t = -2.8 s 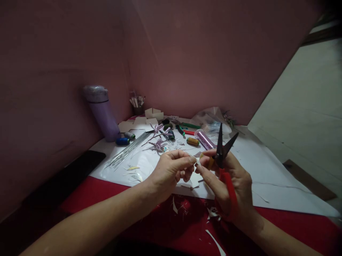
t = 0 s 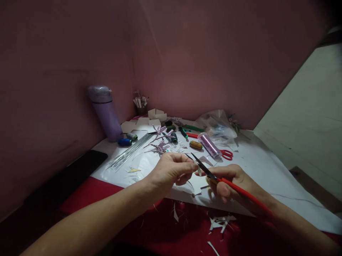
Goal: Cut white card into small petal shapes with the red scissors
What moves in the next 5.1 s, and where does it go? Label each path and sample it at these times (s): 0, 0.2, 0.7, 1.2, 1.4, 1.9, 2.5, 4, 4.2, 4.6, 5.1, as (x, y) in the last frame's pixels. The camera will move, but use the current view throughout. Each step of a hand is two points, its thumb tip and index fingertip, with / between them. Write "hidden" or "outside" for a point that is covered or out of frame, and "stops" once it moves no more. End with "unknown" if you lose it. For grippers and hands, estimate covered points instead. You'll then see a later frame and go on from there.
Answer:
red-handled scissors: (220, 181) (220, 182) (220, 182) (220, 183) (220, 183) (220, 184) (221, 186) (227, 175) (227, 177) (231, 172) (232, 174)
small white card piece: (198, 169) (199, 170) (198, 170) (198, 170) (198, 170) (198, 171) (197, 171) (205, 172) stops
left hand: (201, 165)/(193, 171) (201, 167)/(195, 172) (200, 168)/(193, 172) (199, 168)/(192, 173) (199, 170)/(191, 173) (199, 171)/(190, 174) (199, 172)/(188, 173) (210, 173)/(204, 172) (209, 173)/(204, 178) (204, 170)/(198, 177) (208, 174)/(203, 177)
right hand: (217, 186)/(197, 178) (213, 187)/(198, 179) (209, 188)/(199, 188) (208, 189)/(203, 191) (208, 192)/(196, 179) (211, 193)/(197, 183) (207, 192)/(199, 186) (205, 175)/(209, 167) (206, 177)/(209, 169) (212, 169)/(210, 161) (209, 174)/(213, 163)

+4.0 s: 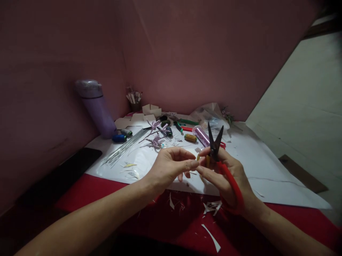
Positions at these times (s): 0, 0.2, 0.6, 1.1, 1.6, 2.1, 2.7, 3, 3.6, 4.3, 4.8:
red-handled scissors: (217, 163) (218, 164) (222, 160) (223, 161) (223, 160) (213, 172) (211, 173) stops
small white card piece: (198, 161) (197, 164) (197, 164) (198, 164) (198, 163) (190, 154) stops
left hand: (201, 162)/(197, 161) (201, 162)/(197, 167) (196, 159)/(191, 167) (200, 163)/(196, 166) (198, 161)/(194, 167) (188, 151)/(187, 154) stops
right hand: (198, 164)/(201, 157) (198, 166)/(201, 158) (204, 157)/(202, 151) (201, 163)/(205, 153) (207, 158)/(203, 152) (207, 169)/(195, 173) (202, 175)/(196, 179) stops

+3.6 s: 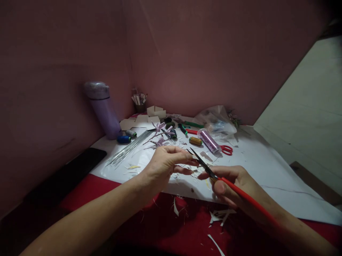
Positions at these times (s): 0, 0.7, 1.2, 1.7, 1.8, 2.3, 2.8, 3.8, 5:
right hand: (210, 181)/(202, 185) (210, 183)/(206, 188) (212, 181)/(204, 186) (218, 184)/(201, 183) (218, 183)/(202, 183) (215, 183)/(203, 184) (213, 183)/(203, 185) stops

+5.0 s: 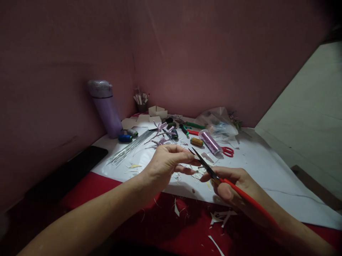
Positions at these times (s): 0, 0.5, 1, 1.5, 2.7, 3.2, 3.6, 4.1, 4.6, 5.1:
red-handled scissors: (220, 181) (220, 181) (221, 181) (223, 176) (231, 177) (232, 177) (232, 177) (233, 177) (232, 178) (224, 179)
small white card piece: (195, 157) (195, 156) (194, 156) (195, 156) (211, 171) (211, 170) (211, 169) (208, 169) (211, 171) (204, 161)
left hand: (198, 155)/(194, 158) (198, 156)/(194, 157) (197, 155)/(193, 158) (197, 154)/(195, 157) (218, 171)/(212, 177) (219, 173)/(211, 175) (217, 172)/(211, 176) (217, 173)/(211, 174) (214, 169)/(210, 175) (205, 158)/(201, 162)
right hand: (214, 183)/(207, 188) (208, 188)/(209, 188) (208, 186)/(208, 191) (218, 176)/(208, 179) (212, 176)/(211, 176) (216, 174)/(214, 177) (214, 174)/(214, 178) (217, 173)/(216, 176) (218, 174)/(214, 174) (238, 185)/(208, 184)

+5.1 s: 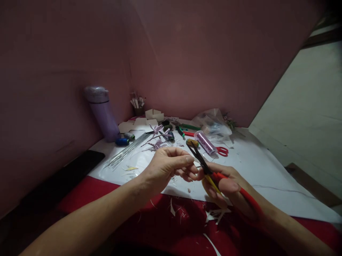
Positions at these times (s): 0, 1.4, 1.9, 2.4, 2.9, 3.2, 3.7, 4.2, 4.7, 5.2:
small white card piece: (196, 160) (190, 156) (191, 157) (191, 157) (190, 157) (190, 156) stops
left hand: (196, 157)/(193, 162) (192, 154)/(188, 158) (192, 156)/(189, 160) (193, 156)/(189, 160) (193, 155)/(189, 160) (192, 155)/(189, 159) (192, 156)/(188, 158) stops
right hand: (226, 181)/(202, 183) (233, 187)/(202, 185) (223, 187)/(201, 187) (210, 184)/(200, 186) (207, 185)/(201, 186) (209, 185)/(201, 186) (211, 184)/(201, 186) (216, 186)/(202, 187) (216, 185)/(198, 187) (204, 184)/(200, 189)

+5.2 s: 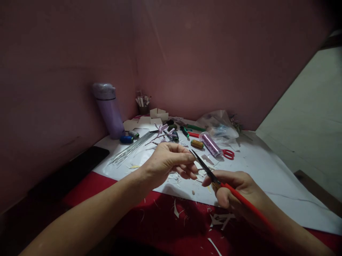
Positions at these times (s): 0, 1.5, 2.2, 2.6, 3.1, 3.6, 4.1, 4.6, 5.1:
red-handled scissors: (220, 185) (235, 173) (234, 172) (238, 171) (231, 173) (223, 174) (232, 171) (203, 191) (187, 167)
small white card piece: (194, 156) (210, 174) (209, 174) (206, 169) (203, 169) (199, 161) (198, 163) hidden hidden
left hand: (199, 157)/(193, 161) (211, 173)/(208, 176) (209, 173)/(207, 177) (205, 170)/(202, 172) (204, 169)/(200, 170) (199, 162)/(197, 164) (201, 162)/(197, 168) (161, 127)/(162, 129) (156, 125)/(157, 127)
right hand: (211, 187)/(206, 192) (215, 173)/(214, 160) (213, 171)/(216, 161) (216, 168)/(220, 158) (215, 165)/(212, 171) (210, 170)/(206, 173) (213, 172)/(214, 163) (193, 197)/(190, 183) (177, 171)/(178, 159)

